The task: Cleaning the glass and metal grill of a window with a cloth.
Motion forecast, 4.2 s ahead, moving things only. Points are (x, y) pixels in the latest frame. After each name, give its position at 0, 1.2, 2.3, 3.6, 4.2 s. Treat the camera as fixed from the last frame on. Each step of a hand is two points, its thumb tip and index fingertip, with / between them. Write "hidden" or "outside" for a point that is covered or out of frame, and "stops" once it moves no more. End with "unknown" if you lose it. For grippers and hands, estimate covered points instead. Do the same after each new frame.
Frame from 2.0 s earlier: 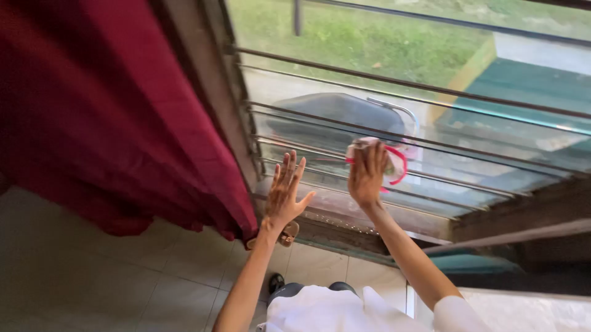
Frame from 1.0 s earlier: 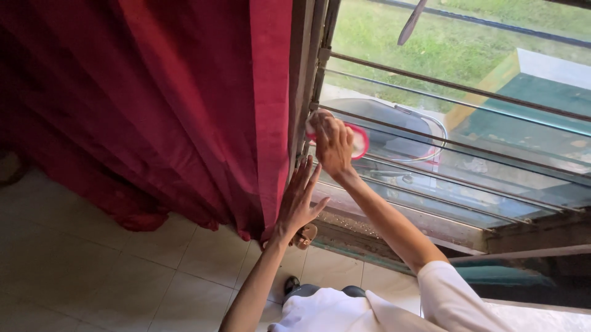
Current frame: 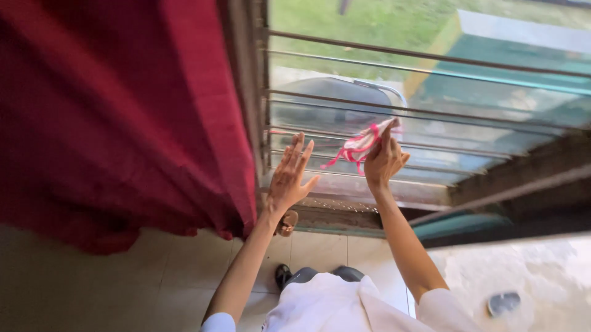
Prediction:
white cloth with pink trim: (368, 141) (473, 155) (396, 164) (359, 162) (345, 157)
left hand: (320, 176)/(311, 140) (445, 166)/(456, 133) (403, 160)/(397, 144) (320, 164)/(311, 142) (315, 163)/(312, 141)
right hand: (377, 140)/(389, 121) (479, 148)/(485, 144) (394, 160)/(389, 151) (337, 155)/(340, 148) (351, 154)/(352, 147)

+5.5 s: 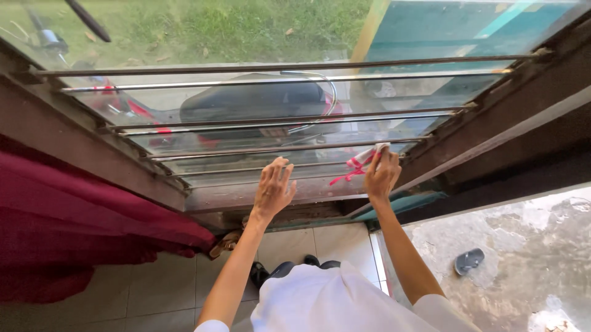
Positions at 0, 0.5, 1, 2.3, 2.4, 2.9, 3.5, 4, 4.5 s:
white cloth with pink trim: (368, 158) (390, 158) (366, 163) (194, 188) (180, 187) (213, 181) (240, 169) (300, 164) (335, 159)
left hand: (294, 181)/(291, 166) (301, 180)/(297, 166) (320, 186)/(318, 176) (210, 189)/(204, 182) (208, 186)/(205, 178) (235, 182)/(223, 172) (275, 171)/(264, 165) (323, 185)/(318, 167) (325, 180)/(324, 171)
right hand: (376, 153)/(382, 144) (401, 146)/(405, 142) (346, 161)/(347, 158) (192, 198)/(183, 190) (191, 195)/(183, 187) (232, 179)/(231, 174) (278, 168)/(277, 167) (314, 170)/(320, 160) (355, 152)/(360, 147)

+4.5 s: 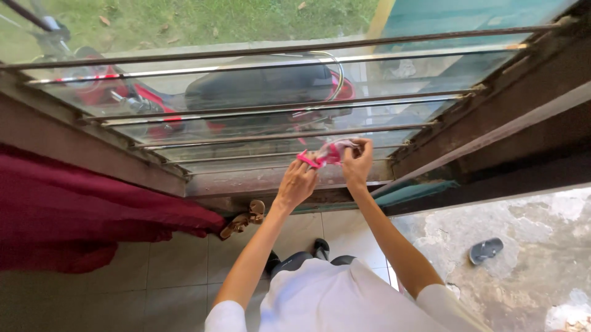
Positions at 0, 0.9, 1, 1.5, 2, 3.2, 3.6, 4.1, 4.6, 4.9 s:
white cloth with pink trim: (328, 153) (347, 151) (323, 161) (274, 166) (208, 180) (218, 164) (213, 168) (220, 162) (243, 141) (271, 145)
left hand: (316, 175)/(316, 166) (284, 166)/(280, 167) (279, 169)/(275, 169) (235, 187)/(229, 182) (200, 191)/(187, 166) (186, 149)/(189, 142) (192, 150)/(191, 143) (200, 145)/(194, 139) (206, 150)/(202, 137) (210, 154)/(207, 137)
right hand: (350, 145)/(356, 140) (352, 142)/(355, 143) (336, 145)/(339, 145) (273, 158)/(276, 158) (225, 176)/(231, 174) (242, 149)/(238, 150) (227, 159)/(233, 150) (233, 154)/(236, 151) (245, 132)/(242, 126) (278, 129)/(274, 124)

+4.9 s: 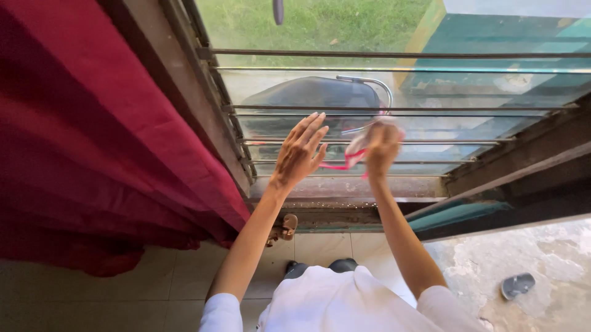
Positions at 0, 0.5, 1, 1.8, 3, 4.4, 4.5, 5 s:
white cloth with pink trim: (369, 140) (393, 129) (426, 129) (495, 129) (453, 131) (363, 130) (377, 130) (348, 132)
left hand: (324, 142)/(325, 127) (351, 145)/(363, 124) (377, 142)/(402, 120) (390, 139)/(405, 113) (395, 144)/(412, 114) (334, 147)/(337, 120) (321, 151)/(324, 124) (305, 152)/(303, 125)
right hand: (380, 125)/(376, 121) (407, 118)/(406, 112) (417, 123)/(419, 123) (455, 133)/(466, 126) (417, 141)/(425, 128) (352, 142)/(352, 126) (351, 142)/(351, 132) (329, 141)/(331, 120)

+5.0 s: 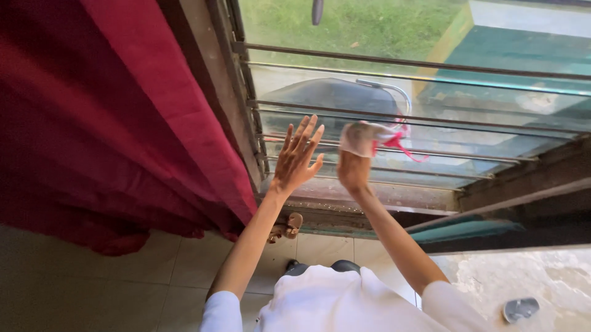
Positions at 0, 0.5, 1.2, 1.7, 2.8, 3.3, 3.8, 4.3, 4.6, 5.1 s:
white cloth with pink trim: (367, 138) (345, 137) (472, 133) (508, 120) outside (526, 120) (417, 102) (296, 94) (289, 96) (331, 103)
left hand: (322, 154)/(323, 127) (322, 150)/(322, 124) (385, 141)/(395, 115) (422, 115)/(427, 83) (431, 112)/(421, 80) (434, 110)/(427, 76) (368, 120)/(391, 94) (287, 142)/(298, 119) (272, 140)/(279, 117) (281, 137)/(289, 110)
right hand: (347, 145)/(351, 125) (333, 151)/(333, 136) (436, 138)/(452, 119) (504, 126)/(524, 113) (544, 138)/(565, 127) (488, 129)/(490, 120) (382, 119)/(388, 95) (283, 124)/(277, 98) (280, 121)/(268, 97) (316, 119)/(313, 96)

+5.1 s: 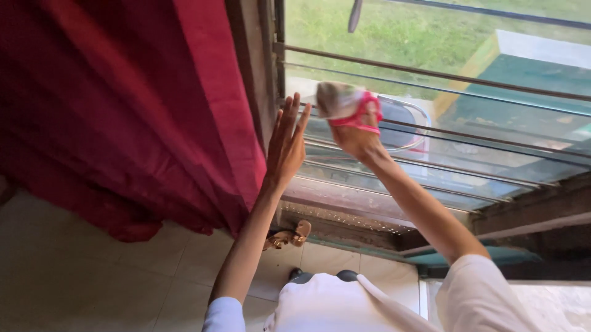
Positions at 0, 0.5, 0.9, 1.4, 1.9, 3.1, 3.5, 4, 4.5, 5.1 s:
white cloth with pink trim: (346, 104) (435, 131) (510, 148) (587, 155) (568, 154) outside outside outside (571, 144) (586, 123)
left hand: (296, 131)/(307, 103) (380, 137)/(393, 106) (423, 133)/(434, 98) (429, 126)/(433, 97) (424, 122)/(429, 94) (430, 121)/(438, 93) (430, 120)/(439, 92) (430, 119)/(440, 92) (438, 120)/(448, 90) (445, 127)/(453, 89)
right hand: (331, 118)/(330, 96) (417, 140)/(421, 119) (468, 148)/(469, 143) (543, 155)/(548, 148) (534, 153)/(540, 146) outside (577, 155)/(578, 153) (553, 159)/(563, 157) (541, 147)/(545, 137) (563, 114)/(556, 114)

